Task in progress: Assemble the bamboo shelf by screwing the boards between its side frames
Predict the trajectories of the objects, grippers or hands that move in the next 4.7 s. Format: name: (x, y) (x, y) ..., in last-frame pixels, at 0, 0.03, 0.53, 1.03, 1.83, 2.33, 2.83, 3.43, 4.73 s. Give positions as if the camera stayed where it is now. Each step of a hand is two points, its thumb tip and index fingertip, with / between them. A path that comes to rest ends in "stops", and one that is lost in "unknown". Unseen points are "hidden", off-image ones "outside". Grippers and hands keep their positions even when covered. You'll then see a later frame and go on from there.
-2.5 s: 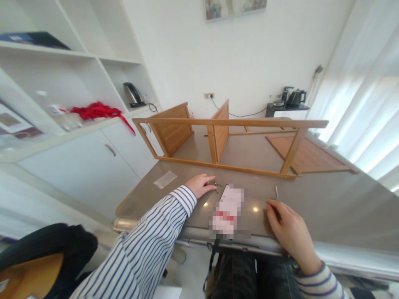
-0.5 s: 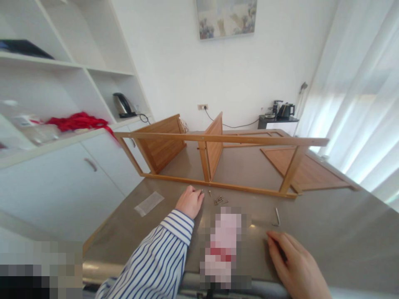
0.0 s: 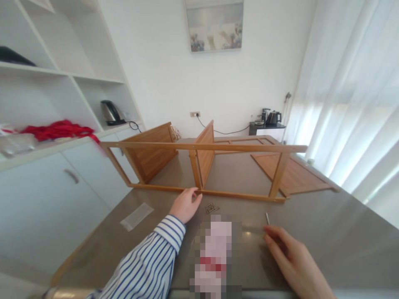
bamboo side frame with two boards attached: (198, 167) (198, 167) (198, 166) (199, 170) (198, 173) (197, 175) (199, 176) (203, 175) (204, 174)
bamboo shelf board: (292, 174) (292, 174) (292, 174) (292, 174) hidden hidden (280, 157) (275, 151) (273, 151)
left hand: (202, 195)/(200, 191) (202, 192)/(198, 188) (202, 179)/(198, 184) (203, 182)/(199, 187) (204, 184)/(200, 189) (203, 185)/(201, 188) (204, 184)/(202, 189) (208, 185)/(207, 189) (216, 193)/(208, 197)
right hand: (271, 236)/(266, 228) (273, 230)/(269, 220) (271, 188)/(276, 192) (278, 190)/(279, 189) unknown

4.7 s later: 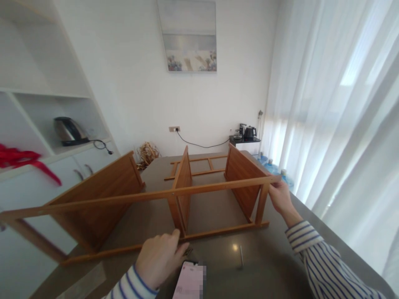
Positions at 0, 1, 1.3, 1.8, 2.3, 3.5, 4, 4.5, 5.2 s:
bamboo side frame with two boards attached: (177, 213) (185, 184) (185, 176) (183, 195) (179, 198) (192, 191) (197, 189) (198, 188) (193, 190)
bamboo shelf board: (245, 181) (247, 191) (247, 193) (238, 191) (234, 192) (263, 189) (267, 189) (267, 189) (263, 187)
small dark screw: hidden hidden hidden hidden (191, 247) (281, 195) (277, 182) (275, 181) (271, 180)
left hand: (187, 240)/(179, 244) (252, 176)/(256, 181) (250, 176)/(254, 181) (239, 176)/(243, 182) (233, 178)/(237, 184) (266, 172)/(270, 178) (267, 174)/(270, 178) (267, 173)/(270, 177) (262, 171)/(266, 175)
right hand: (263, 182)/(263, 175) (280, 196)/(279, 193) (248, 232)/(243, 234) (200, 251)/(200, 253) (195, 248)/(195, 250) (286, 201)/(280, 196) (284, 189)/(278, 185) (280, 185)/(275, 182) (276, 184)/(271, 181)

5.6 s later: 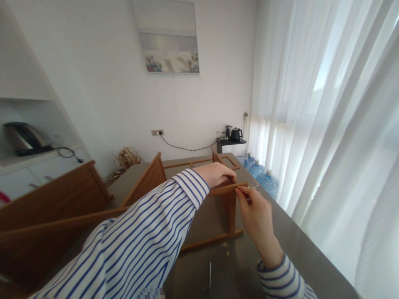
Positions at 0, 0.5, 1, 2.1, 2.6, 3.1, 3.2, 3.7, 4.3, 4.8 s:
metal hex key: (209, 277) (209, 277) (209, 277) (209, 277) (209, 277) (209, 277) (209, 277) (209, 277) (216, 264) (235, 247)
right hand: (240, 192)/(236, 190) (240, 192)/(237, 192) (240, 193)/(237, 192) (239, 189)/(237, 192) (238, 194)/(238, 191) (238, 194)/(237, 191) (239, 196)/(239, 191) (220, 271)/(218, 274) (210, 291)/(214, 293) (238, 250)/(236, 255)

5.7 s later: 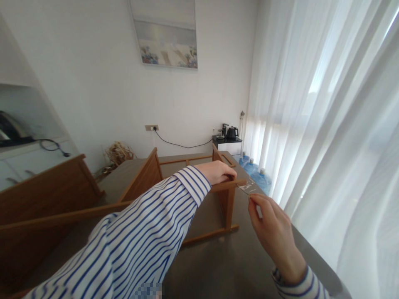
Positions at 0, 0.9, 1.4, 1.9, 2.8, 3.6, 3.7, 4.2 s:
right hand: (253, 204)/(249, 200) (250, 211)/(244, 203) (248, 207)/(245, 204) (244, 200)/(244, 203) (242, 197)/(243, 195) (243, 203)/(238, 200) (243, 202)/(239, 199) (252, 200)/(248, 195)

